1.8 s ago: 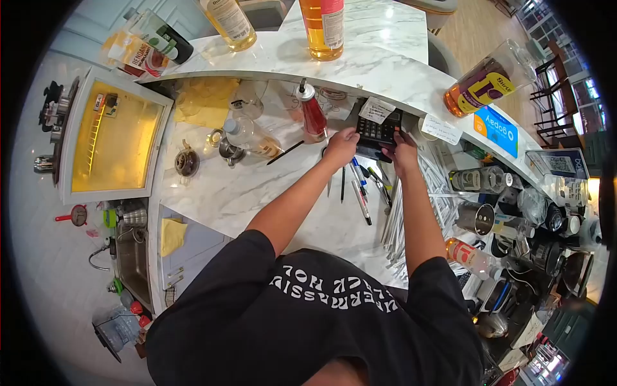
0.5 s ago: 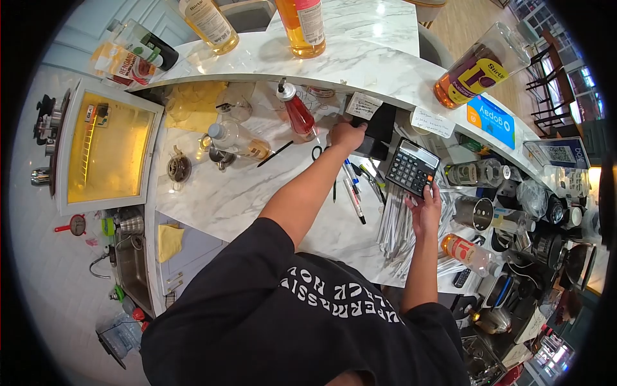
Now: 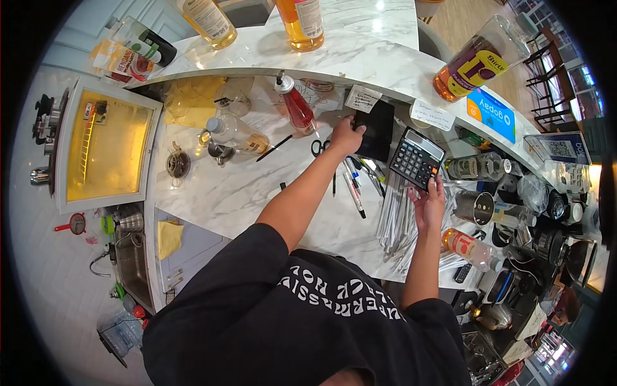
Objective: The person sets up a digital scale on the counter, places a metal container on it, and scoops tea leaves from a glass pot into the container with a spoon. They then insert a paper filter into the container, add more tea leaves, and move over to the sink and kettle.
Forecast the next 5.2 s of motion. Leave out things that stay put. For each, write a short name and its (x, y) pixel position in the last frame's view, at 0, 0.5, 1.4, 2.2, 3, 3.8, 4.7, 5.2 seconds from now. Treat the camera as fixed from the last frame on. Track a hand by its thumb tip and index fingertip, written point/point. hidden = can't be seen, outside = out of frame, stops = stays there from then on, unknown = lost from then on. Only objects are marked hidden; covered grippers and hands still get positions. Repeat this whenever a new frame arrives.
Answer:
black calculator: (417, 159) (396, 143) (368, 114) (360, 119) stops
black digital scale: (375, 131) (325, 181) (303, 200) (287, 207) (258, 202) stops
left hand: (363, 128)/(356, 120) (306, 188)/(307, 175) (282, 209)/(285, 197) (262, 216)/(265, 203) (232, 214)/(236, 196) (229, 221)/(233, 208) stops
right hand: (432, 179)/(432, 171) (412, 160)/(414, 153) (379, 128)/(387, 124) (306, 217)/(310, 209) (262, 211)/(270, 203) (257, 232)/(266, 223) (261, 227)/(268, 217) (267, 225)/(271, 214)

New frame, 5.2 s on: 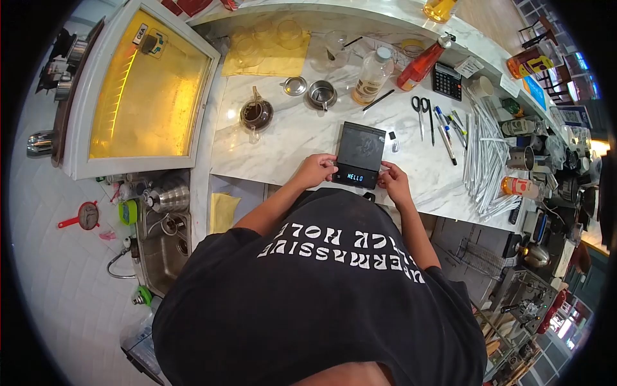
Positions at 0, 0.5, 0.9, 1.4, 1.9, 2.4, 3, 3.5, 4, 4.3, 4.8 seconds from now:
clear glass cup: hidden hidden hidden hidden hidden (257, 48) (250, 46) (281, 110) (346, 157) (368, 167) (375, 148)
left hand: (337, 169)/(336, 160) (324, 150)/(323, 143) (317, 160)/(315, 152) (319, 197)/(316, 190) (271, 180)/(270, 172) (215, 152)/(215, 145) (216, 149)/(217, 143) (238, 129)/(237, 110) (331, 167)/(333, 133) (357, 172)/(353, 142) (331, 146)/(326, 135)
right hand: (381, 173)/(380, 163) (392, 162)/(391, 155) (398, 159)/(395, 150) (389, 161)/(385, 153) (343, 126)/(340, 118) (250, 59)/(258, 45) (245, 56)/(247, 37) (294, 117)/(304, 97) (347, 181)/(358, 144) (365, 188)/(375, 150) (369, 167)/(383, 136)

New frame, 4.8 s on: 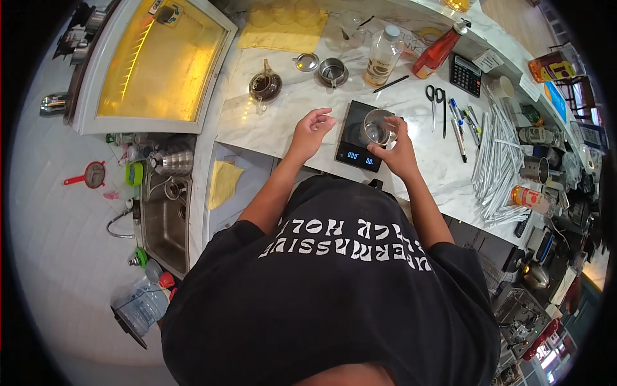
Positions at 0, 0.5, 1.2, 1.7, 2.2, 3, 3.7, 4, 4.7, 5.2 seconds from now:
metal dripper cup with handle: (333, 72) (333, 72) (333, 72) (332, 78) (308, 120) (292, 121) (299, 122) (279, 131) (276, 135) (363, 121)
round metal filter press: hidden hidden hidden (332, 80) (310, 122) (297, 121) (323, 103) (326, 111) stops
left hand: (333, 122)/(331, 111) (324, 131)/(321, 124) (332, 91)/(323, 89) (333, 91)/(335, 95) (302, 136)/(304, 137) (270, 143)/(273, 139) (299, 141)/(299, 143) (272, 140)/(277, 144) (263, 145)/(269, 147) (340, 126)/(344, 129)
right hand: (370, 148)/(389, 118) (366, 142)/(385, 111) (407, 136)/(411, 117) (411, 131)/(418, 117) (356, 103)/(359, 86) (301, 119)/(305, 113) (321, 102)/(327, 102) (324, 112)/(331, 111) (325, 163)/(334, 150) (398, 174)/(407, 164)

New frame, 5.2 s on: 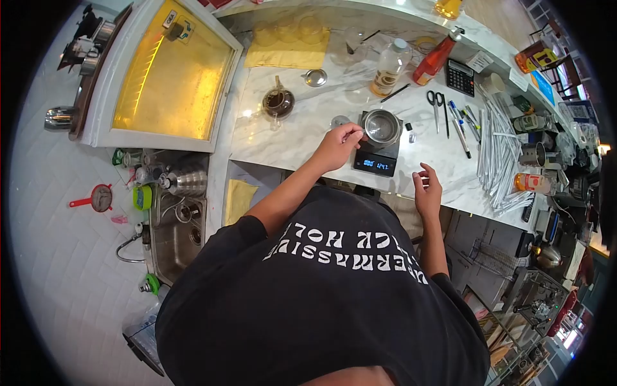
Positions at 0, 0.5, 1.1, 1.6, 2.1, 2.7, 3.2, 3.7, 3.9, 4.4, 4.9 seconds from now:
round metal filter press: (340, 123) (340, 123) (340, 123) (340, 123) (339, 125) (328, 141) (403, 116) (389, 123) stops
left hand: (361, 134)/(364, 136) (375, 127)/(377, 130) (364, 127)/(364, 124) (302, 162)/(300, 159) (286, 162)/(285, 158) (287, 161)/(287, 158) (306, 157)/(305, 153) (310, 158)/(309, 154) (310, 158)/(309, 154) (315, 155)/(313, 151) (319, 153)/(314, 148)
right hand: (415, 174)/(421, 164) (426, 167)/(430, 156) (420, 164)/(423, 152) (379, 165)/(382, 157) (334, 132)/(339, 118) (327, 138)/(330, 135) (403, 118)/(407, 115) (390, 124)/(393, 119) (389, 125)/(393, 121) (393, 122)/(398, 112) (418, 139)/(423, 130)

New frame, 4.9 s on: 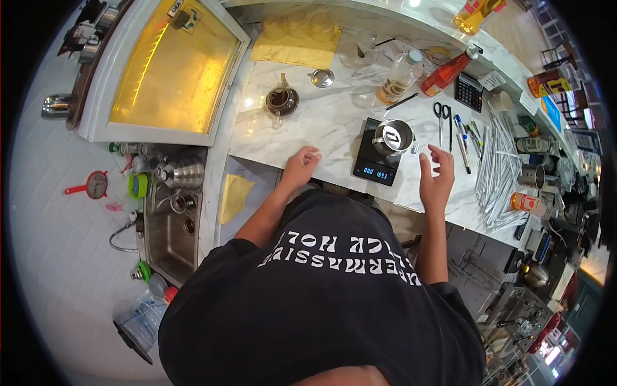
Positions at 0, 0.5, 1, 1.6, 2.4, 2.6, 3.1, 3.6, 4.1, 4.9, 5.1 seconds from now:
glass teapot with dark tea leaves: (281, 100) (281, 101) (282, 118) (305, 125) (367, 142) (374, 143) (392, 143) (391, 135) (391, 133) (366, 121) (367, 122)
long dark spoon: (283, 85) (283, 85) (290, 108) (305, 139) (382, 149) (393, 153) (420, 158) (422, 150) (421, 140) (418, 138) (430, 134)
left hand: (319, 157)/(315, 151) (281, 116)/(284, 123) (274, 131)/(281, 135) (285, 142)/(286, 152) (347, 158)/(350, 165) (354, 160)/(358, 168) (372, 162)/(374, 175) (372, 155)/(376, 168) (373, 152)/(374, 171) (352, 139)/(359, 156) (353, 140)/(360, 157)
right hand: (421, 156)/(428, 147) (390, 152)/(398, 138) (322, 144)/(330, 131) (311, 148)/(318, 137) (385, 161)/(384, 147) (398, 170)/(399, 159) (423, 170)/(427, 161) (432, 157)/(431, 150) (450, 147)/(440, 138) (427, 146)/(426, 140) (441, 146)/(442, 140)

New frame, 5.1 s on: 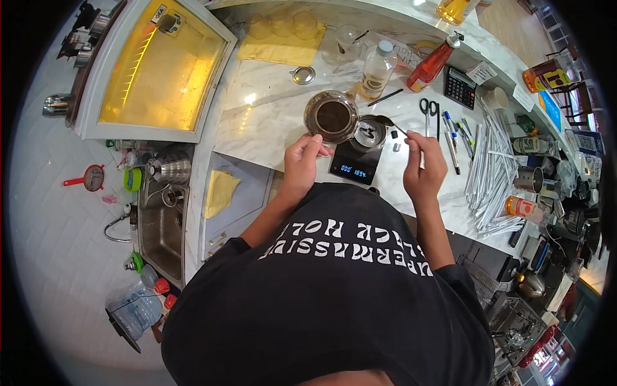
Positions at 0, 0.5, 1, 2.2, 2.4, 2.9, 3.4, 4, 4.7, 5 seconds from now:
glass teapot with dark tea leaves: (332, 117) (353, 123) (352, 124) (322, 126) (327, 129) (342, 136) (345, 140) (323, 134) (326, 135) (337, 137)
long dark spoon: (395, 126) (372, 139) (377, 138) (390, 136) (391, 138) (358, 152) (360, 156) (402, 142) (388, 143) (361, 156)
left hand: (316, 136)/(325, 153) (333, 147)/(337, 163) (332, 146)/(335, 165) (308, 148)/(316, 163) (313, 151)/(321, 165) (324, 159)/(328, 174) (328, 165)/(330, 178) (307, 155)/(317, 171) (311, 156)/(319, 171) (322, 160)/(328, 173)
right hand: (410, 140)/(410, 133) (383, 149)/(382, 141) (394, 146)/(393, 139) (412, 153)/(409, 144) (416, 156)/(412, 146) (374, 162)/(372, 154) (378, 165)/(375, 156) (429, 155)/(423, 145) (405, 160)/(403, 153) (379, 170)/(378, 163)

